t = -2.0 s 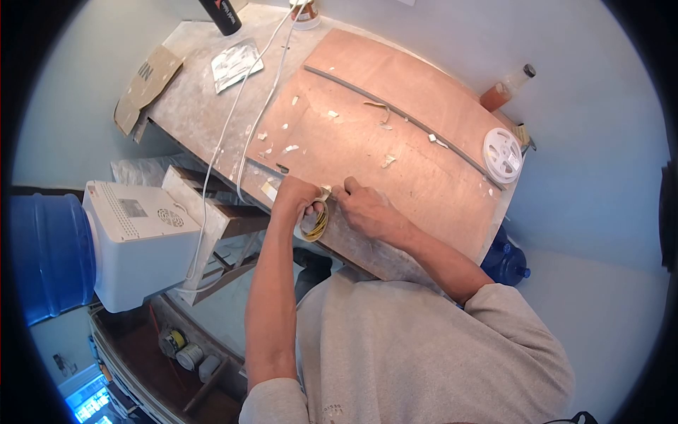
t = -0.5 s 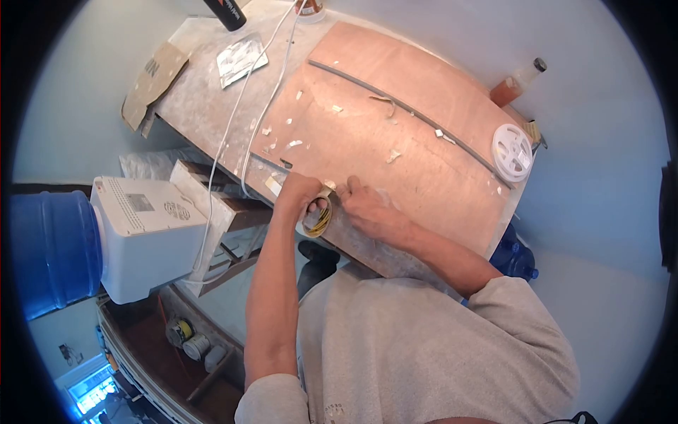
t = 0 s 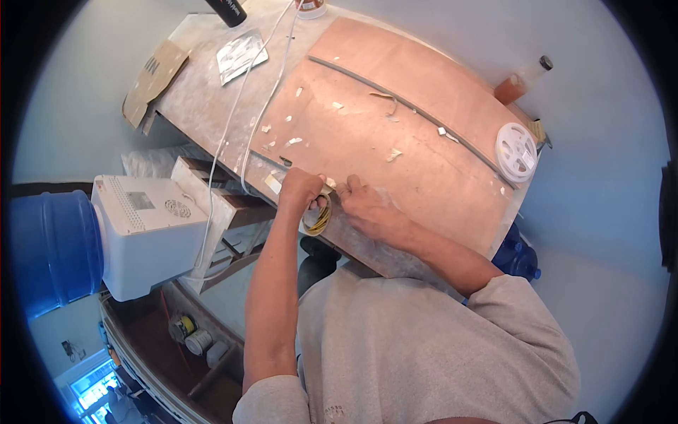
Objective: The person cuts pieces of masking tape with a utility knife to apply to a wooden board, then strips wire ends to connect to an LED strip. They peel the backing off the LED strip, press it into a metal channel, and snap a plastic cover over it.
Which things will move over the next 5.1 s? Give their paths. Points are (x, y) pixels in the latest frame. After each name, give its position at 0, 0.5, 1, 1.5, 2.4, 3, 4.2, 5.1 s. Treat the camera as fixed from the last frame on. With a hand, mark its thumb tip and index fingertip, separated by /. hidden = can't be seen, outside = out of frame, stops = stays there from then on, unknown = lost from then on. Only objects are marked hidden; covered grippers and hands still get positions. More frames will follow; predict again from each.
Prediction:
masking tape roll: (316, 215) (318, 215) (315, 216) (267, 298) (263, 235) (314, 152) (314, 152) hidden
blue and black utility knife: (337, 199) (339, 199) (374, 168) (401, 180) (401, 180) (401, 180) (401, 180) hidden
small piece of masking tape: (331, 183) (331, 183) (331, 183) (330, 174) (344, 221) (373, 236) (208, 412) (156, 387)
left hand: (323, 174)/(321, 191) (322, 174)/(321, 189) (318, 177)/(317, 192) (258, 278)/(263, 280) (266, 248)/(259, 225) (330, 220)/(331, 191) (200, 415)/(195, 417) (208, 412)/(209, 412)
right hand: (350, 204)/(348, 187) (354, 204)/(352, 190) (383, 184)/(375, 166) (330, 186)/(334, 179) (353, 225)/(347, 226) (385, 222)/(377, 230) (197, 414)/(202, 410) (154, 392)/(155, 390)

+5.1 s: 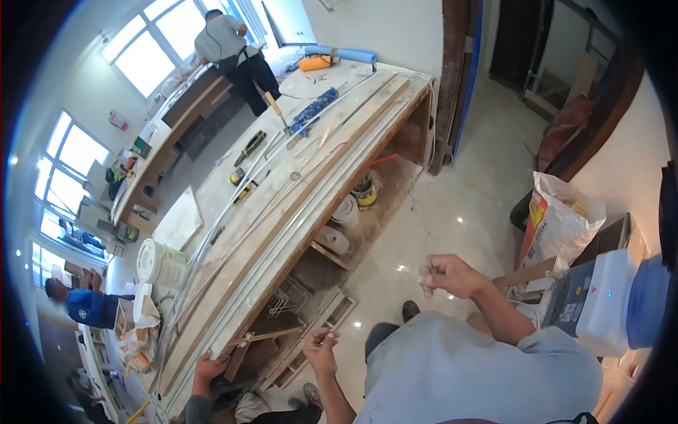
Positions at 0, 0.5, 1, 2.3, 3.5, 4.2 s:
small piece of masking tape: (426, 279) (366, 194) hidden hidden (319, 134) (316, 136)
LED strip with red wires: (265, 225) (265, 225) (265, 225) (226, 245) (304, 163) (311, 163)
left hand: (330, 332)/(327, 331) (318, 248)/(317, 238) (327, 172)/(322, 162) (325, 154)/(322, 143) (309, 138)/(314, 138) (311, 141)/(315, 140)
right hand: (422, 280)/(425, 281) (365, 191)/(369, 195) (355, 148)/(359, 149) (346, 135)/(353, 137) (323, 130)/(323, 134) (319, 130)/(320, 137)

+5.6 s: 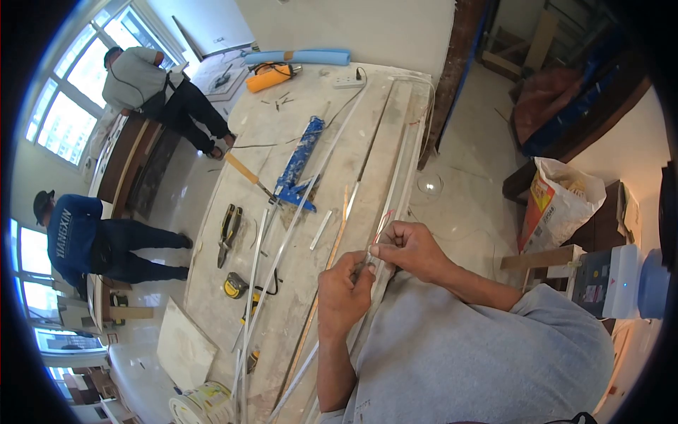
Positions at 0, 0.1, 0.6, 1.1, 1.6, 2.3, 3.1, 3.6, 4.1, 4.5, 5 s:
left hand: (368, 263)/(365, 252) (369, 263)/(367, 254) (375, 267)/(373, 258) (376, 273)/(363, 258) (380, 272)/(366, 259) (379, 271)/(371, 252) (378, 268)/(372, 254) (378, 267)/(371, 254) (368, 260)/(364, 249) stops
right hand: (375, 246)/(381, 249) (374, 245)/(375, 246) (377, 250)/(374, 252) (384, 250)/(380, 252) (379, 251)/(380, 252) (390, 248)/(387, 251) (387, 254)/(384, 253) (384, 256)/(382, 253) (386, 252)/(386, 254) (380, 249)/(379, 253) (384, 247)/(381, 250)

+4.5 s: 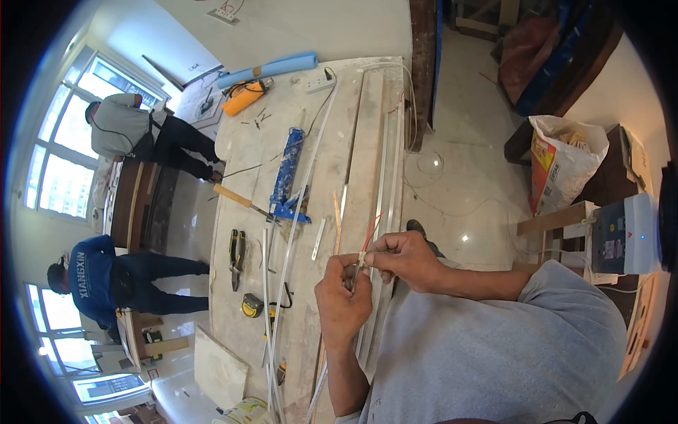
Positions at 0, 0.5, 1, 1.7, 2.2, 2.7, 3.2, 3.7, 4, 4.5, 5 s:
small piece of masking tape: (362, 258) (363, 259) (366, 260) (378, 265) (376, 269) (380, 268) (381, 267) (379, 264) (367, 268) (346, 263) (353, 263)
LED strip with red wires: (355, 277) (355, 278) (358, 279) (369, 283) (369, 287) (373, 287) (373, 285) (370, 282) (360, 284) (337, 280) (346, 274)
left hand: (363, 268)/(357, 258) (362, 269)/(354, 255) (369, 267)/(364, 257) (377, 275)/(370, 270) (378, 276)/(372, 271) (381, 277)/(375, 273) (381, 276)/(372, 274) (377, 271)/(370, 270) (370, 269)/(361, 264) (347, 270)/(344, 260) (354, 269)/(349, 257)
right hand: (368, 255)/(368, 258) (370, 253)/(370, 255) (370, 254)/(369, 256) (391, 258)/(376, 254) (382, 263)/(381, 257) (387, 258)/(385, 249) (385, 254)/(392, 248) (380, 253)/(391, 247) (344, 229)/(340, 214) (371, 242)/(378, 233) (360, 258)/(354, 255)

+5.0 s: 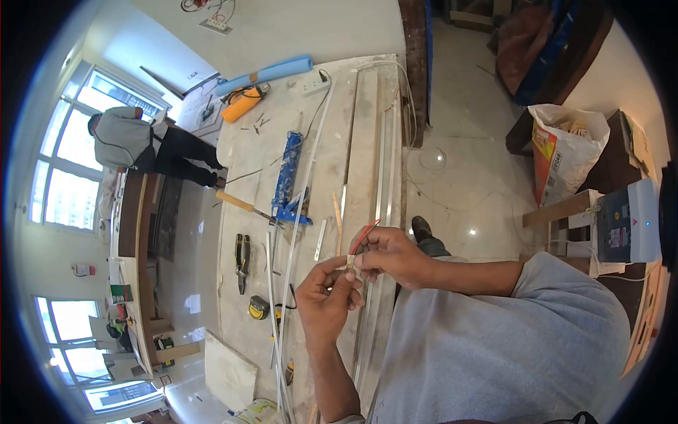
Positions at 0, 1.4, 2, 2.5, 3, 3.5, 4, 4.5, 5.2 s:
LED strip with red wires: (344, 273) (347, 278) (349, 283) (349, 284) (355, 289) (354, 288) (355, 288) (346, 281) (346, 279)
left hand: (352, 268)/(346, 257) (359, 270)/(356, 262) (362, 274)/(358, 264) (357, 276)/(351, 264) (364, 277)/(356, 269) (362, 277)/(353, 269) (359, 277)/(354, 260) (353, 275)/(346, 257) (351, 275)/(344, 257)
right hand: (356, 257)/(351, 254) (361, 258)/(360, 257) (360, 259)/(361, 259) (363, 260)/(358, 258) (363, 261)/(366, 261) (364, 261)/(363, 260) (367, 258)/(368, 259) (361, 258)/(354, 257) (357, 258)/(354, 260)

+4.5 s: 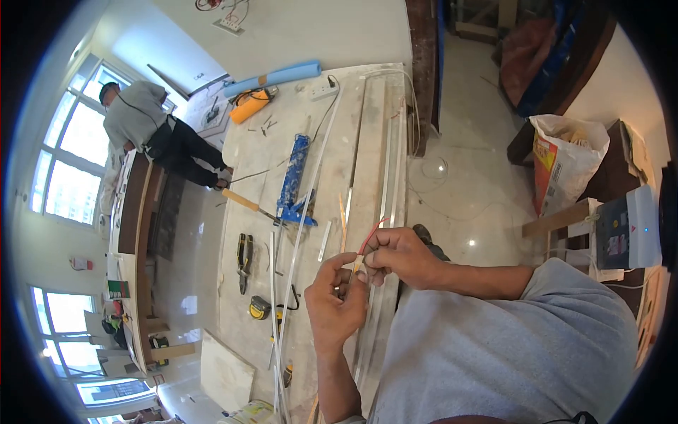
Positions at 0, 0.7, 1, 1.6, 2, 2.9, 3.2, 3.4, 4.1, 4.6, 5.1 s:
small piece of masking tape: (358, 263) (358, 263) (359, 262) (358, 258) (361, 259) (347, 268) (336, 262) (336, 261) (355, 249) (364, 244) hidden
LED strip with red wires: (353, 278) (353, 276) (353, 277) (353, 280) (355, 280) (313, 372) (306, 356) (306, 351) (320, 349) (334, 326) (334, 348)
left hand: (360, 272)/(354, 254) (358, 272)/(352, 254) (359, 271)/(352, 256) (363, 270)/(355, 258) (363, 274)/(357, 259) (349, 283)/(336, 274) (340, 276)/(324, 268) (333, 277)/(323, 265) (351, 250)/(341, 248) (365, 254)/(356, 249) (373, 265)/(358, 258)
right hand: (368, 256)/(361, 255) (365, 256)/(361, 257) (367, 256)/(364, 257) (365, 258)/(361, 256) (362, 258)/(364, 255) (360, 256)/(357, 263) (365, 233)/(368, 241) (375, 221)/(382, 227) (391, 206)/(402, 213) (405, 215)/(413, 218) (421, 230)/(429, 229)

